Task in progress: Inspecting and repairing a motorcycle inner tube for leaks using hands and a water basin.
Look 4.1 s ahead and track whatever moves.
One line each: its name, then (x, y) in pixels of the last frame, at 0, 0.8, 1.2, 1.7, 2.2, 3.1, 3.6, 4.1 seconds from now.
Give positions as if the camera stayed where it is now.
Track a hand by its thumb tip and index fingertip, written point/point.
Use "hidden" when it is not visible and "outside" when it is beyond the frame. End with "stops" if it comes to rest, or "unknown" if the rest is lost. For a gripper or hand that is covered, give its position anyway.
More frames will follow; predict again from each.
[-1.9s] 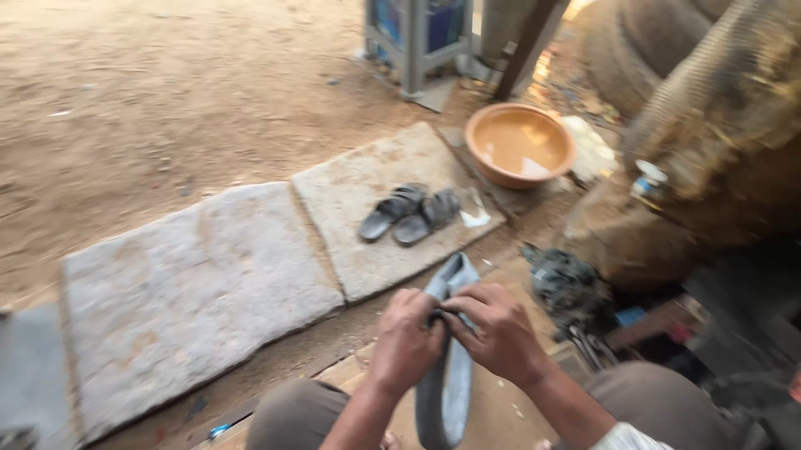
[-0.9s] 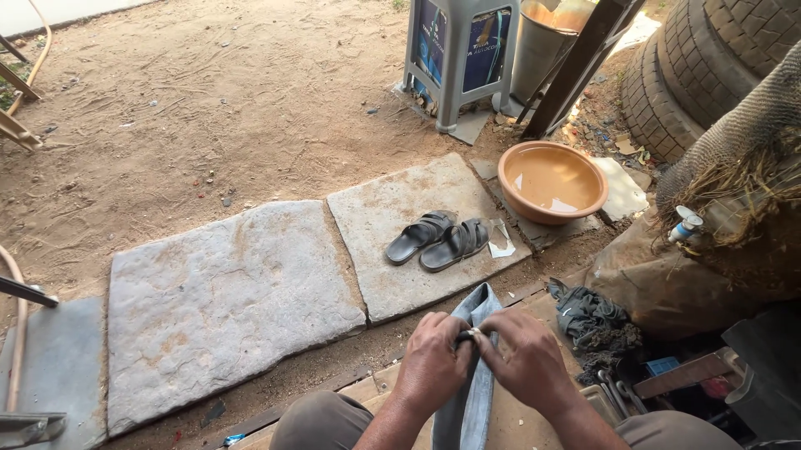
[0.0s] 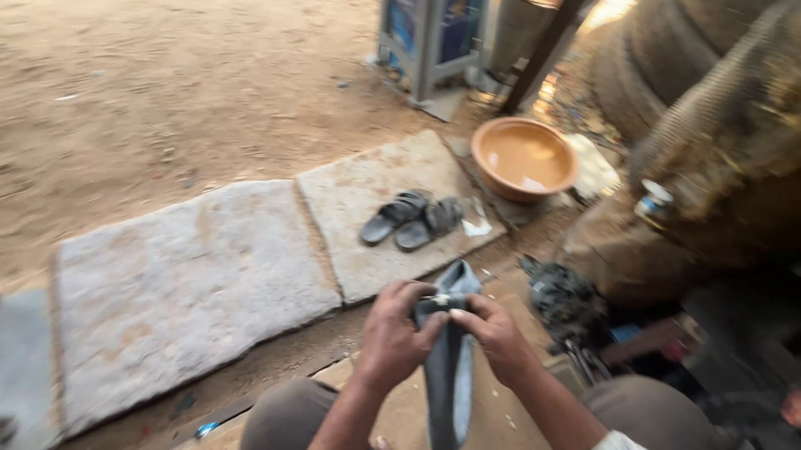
gray-black rubber inner tube: (446, 352) (450, 336) (425, 339) (429, 337) (436, 345) (438, 345) (440, 342) (437, 348)
left hand: (442, 317)/(433, 290) (391, 272)/(416, 292) (405, 293)/(417, 298) (421, 292)/(433, 282) (434, 311)/(442, 293) (433, 308)/(438, 299) (438, 312)/(443, 304) (428, 300)/(440, 314)
right hand: (456, 312)/(443, 305) (472, 307)/(456, 304) (436, 331)/(428, 322) (461, 297)/(440, 304) (473, 290)/(452, 289) (449, 315)/(452, 292) (449, 318)/(448, 298) (452, 315)/(451, 301)

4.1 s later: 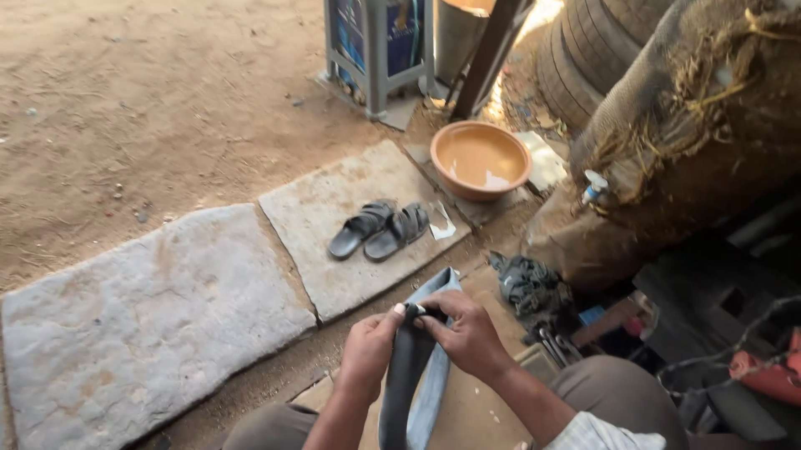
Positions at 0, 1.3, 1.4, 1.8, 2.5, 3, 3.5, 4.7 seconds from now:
left hand: (399, 310)/(413, 321) (402, 312)/(416, 319) (398, 307)/(408, 317) (406, 308)/(404, 289) (403, 314)/(407, 304) (408, 317)/(411, 305) (406, 311)/(406, 301) (410, 322)/(414, 300)

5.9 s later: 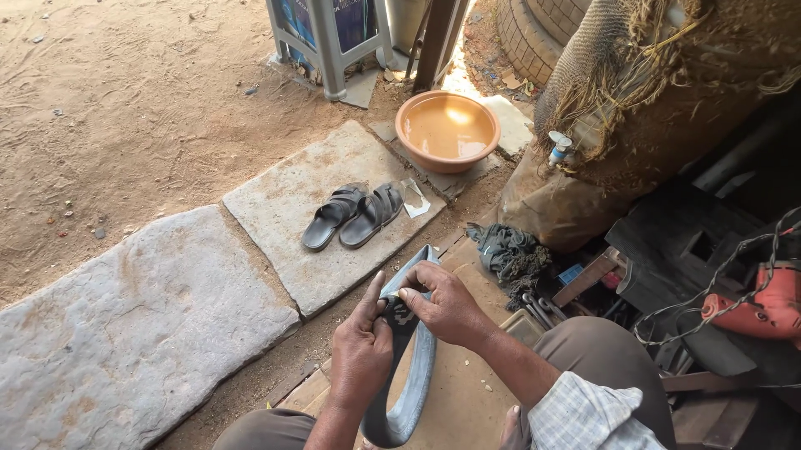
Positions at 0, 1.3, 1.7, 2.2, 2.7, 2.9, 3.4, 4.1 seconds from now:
gray-black rubber inner tube: (399, 340) (380, 350) (392, 349) (392, 350) (391, 350) (392, 349) (393, 348) (385, 348)
left hand: (380, 322)/(379, 272) (358, 301)/(368, 287) (377, 305)/(382, 289) (378, 307)/(382, 290) (377, 308)/(381, 291) (377, 307)/(382, 291) (376, 308)/(381, 293) (365, 306)/(370, 296)
right hand: (404, 293)/(406, 292) (393, 300)/(400, 277) (391, 311)/(391, 301) (394, 304)/(394, 301) (396, 300)/(395, 300) (396, 299)/(397, 300) (398, 295)/(400, 297) (415, 274)/(415, 281)

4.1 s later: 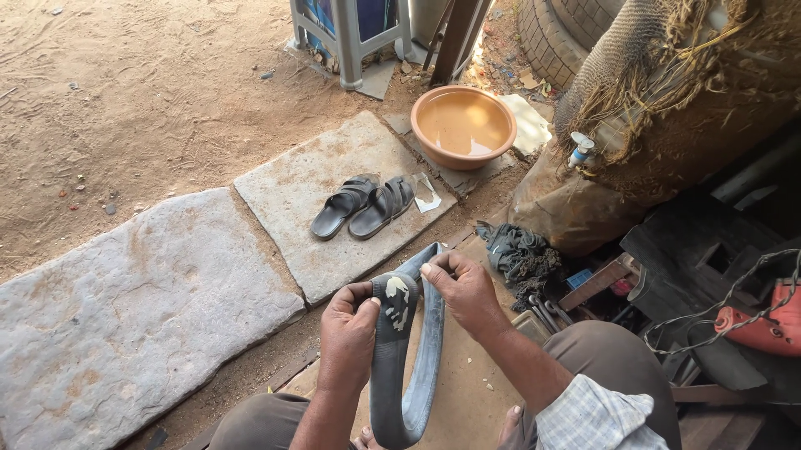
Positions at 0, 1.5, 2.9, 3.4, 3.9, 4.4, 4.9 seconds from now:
gray-black rubber inner tube: (393, 340) (404, 321) (390, 340) (379, 341) (390, 336) (377, 336) (401, 334)
left hand: (375, 298)/(380, 287) (387, 309)/(381, 297) (392, 300)/(387, 289) (364, 283)/(377, 278) (365, 279)/(351, 281) (360, 288)/(376, 295) (394, 321)/(404, 310)
right hand: (427, 268)/(426, 276) (410, 291)/(397, 300) (403, 300)/(404, 293) (425, 280)/(424, 266) (413, 282)/(406, 284) (406, 295)/(405, 298) (416, 279)/(398, 258)

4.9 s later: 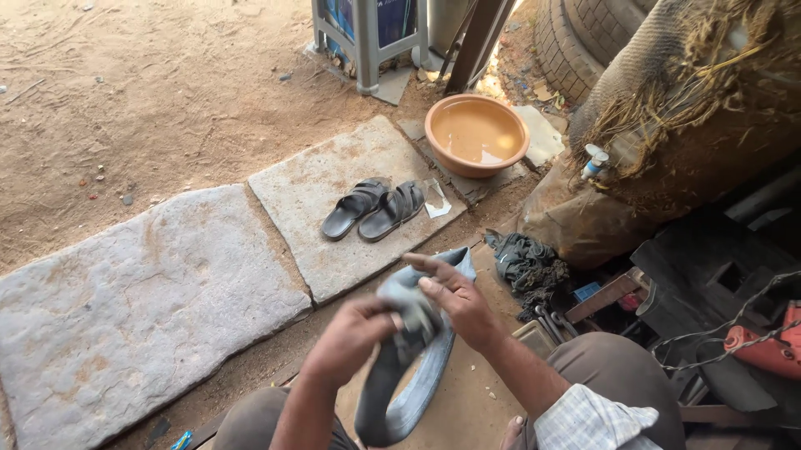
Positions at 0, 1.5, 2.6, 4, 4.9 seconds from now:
gray-black rubber inner tube: (407, 335) (387, 295) (399, 298) (407, 306) (405, 307)
left hand: (400, 321)/(411, 312) (367, 284)/(365, 272) (406, 305)/(393, 263) (411, 299)/(412, 294) (408, 299)/(408, 295)
right hand: (424, 281)/(406, 260) (441, 289)/(444, 304) (425, 308)/(416, 281) (419, 302)/(416, 300) (419, 301)/(415, 289)

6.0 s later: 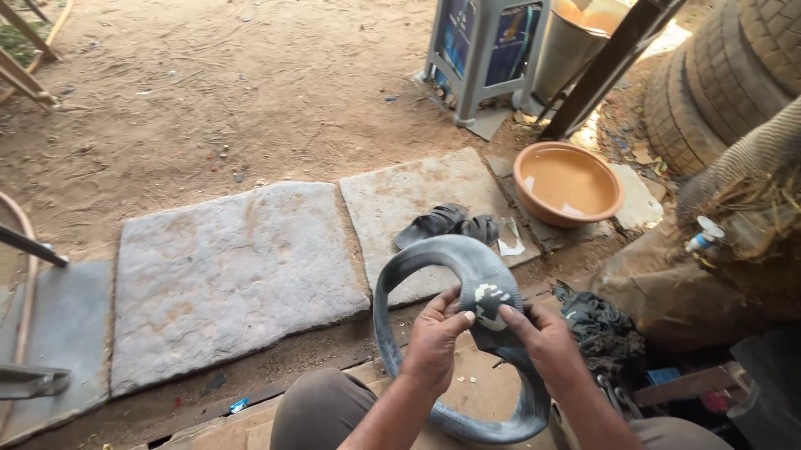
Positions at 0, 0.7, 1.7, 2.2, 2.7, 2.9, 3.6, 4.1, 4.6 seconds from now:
gray-black rubber inner tube: (482, 319) (466, 325) (460, 321) (453, 320) (481, 321) (484, 323) (481, 327) (481, 332) (487, 336)
left hand: (471, 313)/(469, 283) (451, 289)/(467, 289) (448, 293)/(459, 293) (451, 302)/(454, 294) (483, 331)/(490, 301) (487, 324)/(491, 304) (487, 322)/(485, 316) (490, 324)/(482, 323) (489, 330)/(488, 323)
right hand: (506, 312)/(498, 312) (496, 334)/(484, 328) (480, 346)/(484, 309) (474, 350)/(471, 325) (499, 330)/(499, 309) (500, 333)/(499, 311) (499, 327)/(495, 315) (500, 326)/(496, 317) (498, 329)/(494, 324)

